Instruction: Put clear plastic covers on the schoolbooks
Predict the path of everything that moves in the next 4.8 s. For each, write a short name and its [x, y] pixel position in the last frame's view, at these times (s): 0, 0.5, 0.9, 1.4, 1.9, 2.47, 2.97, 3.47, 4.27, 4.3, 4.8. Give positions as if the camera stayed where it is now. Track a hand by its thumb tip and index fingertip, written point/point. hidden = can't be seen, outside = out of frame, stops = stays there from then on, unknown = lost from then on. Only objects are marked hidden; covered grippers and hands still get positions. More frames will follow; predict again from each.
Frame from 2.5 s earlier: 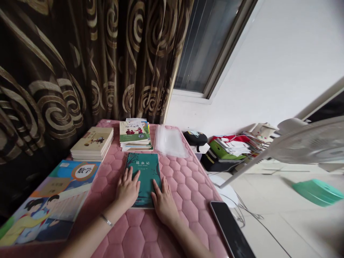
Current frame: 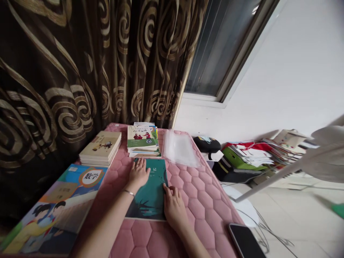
teal paperback book: [148, 188] [149, 188] [149, 188] [149, 188] [149, 188] [149, 188] [149, 189] [152, 182] [153, 192] [153, 192] [154, 196]
left hand: [149, 169]/[146, 160] [144, 167]/[144, 159] [147, 167]/[145, 160] [138, 197]/[138, 183] [138, 197]/[139, 182] [139, 197]/[138, 183] [130, 193]/[135, 183] [129, 192]/[133, 184] [122, 209]/[136, 199] [121, 209]/[136, 199] [123, 213]/[135, 205]
right hand: [168, 195]/[164, 185] [150, 176]/[147, 168] [154, 167]/[156, 160] [153, 169]/[155, 161] [161, 202]/[161, 188] [165, 187]/[166, 188] [166, 184]/[165, 192] unknown

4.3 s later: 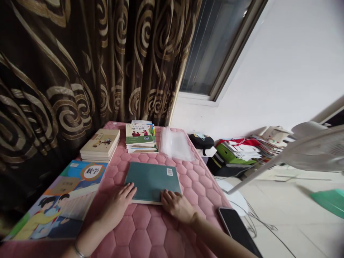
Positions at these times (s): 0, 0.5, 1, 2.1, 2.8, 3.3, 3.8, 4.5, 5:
left hand: [123, 199]/[136, 191] [125, 203]/[135, 196] [128, 193]/[133, 191] [143, 205]/[150, 195] [143, 203]/[150, 194] [139, 201]/[148, 195] [127, 202]/[140, 199] [130, 176]/[129, 178] [137, 164]/[131, 161]
right hand: [165, 201]/[160, 196] [174, 206]/[168, 201] [173, 199]/[171, 203] [163, 137]/[162, 138] [162, 206]/[159, 193] [165, 210]/[158, 196] [165, 208]/[159, 197] [168, 177]/[164, 173] [143, 175]/[140, 164]

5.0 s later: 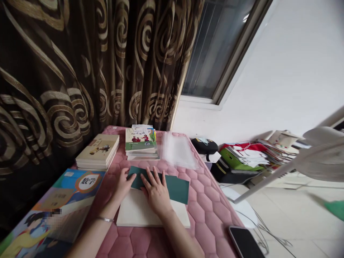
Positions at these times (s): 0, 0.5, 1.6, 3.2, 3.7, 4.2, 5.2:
clear plastic book cover: hidden [144, 159] [151, 165] [154, 164] stops
left hand: [137, 173]/[130, 170] [131, 156]/[129, 156] [134, 173]/[132, 161] [133, 173]/[129, 162] [133, 172]/[129, 164] stops
right hand: [142, 187]/[140, 175] [144, 186]/[140, 175] [144, 192]/[139, 180] [176, 174]/[176, 171] stops

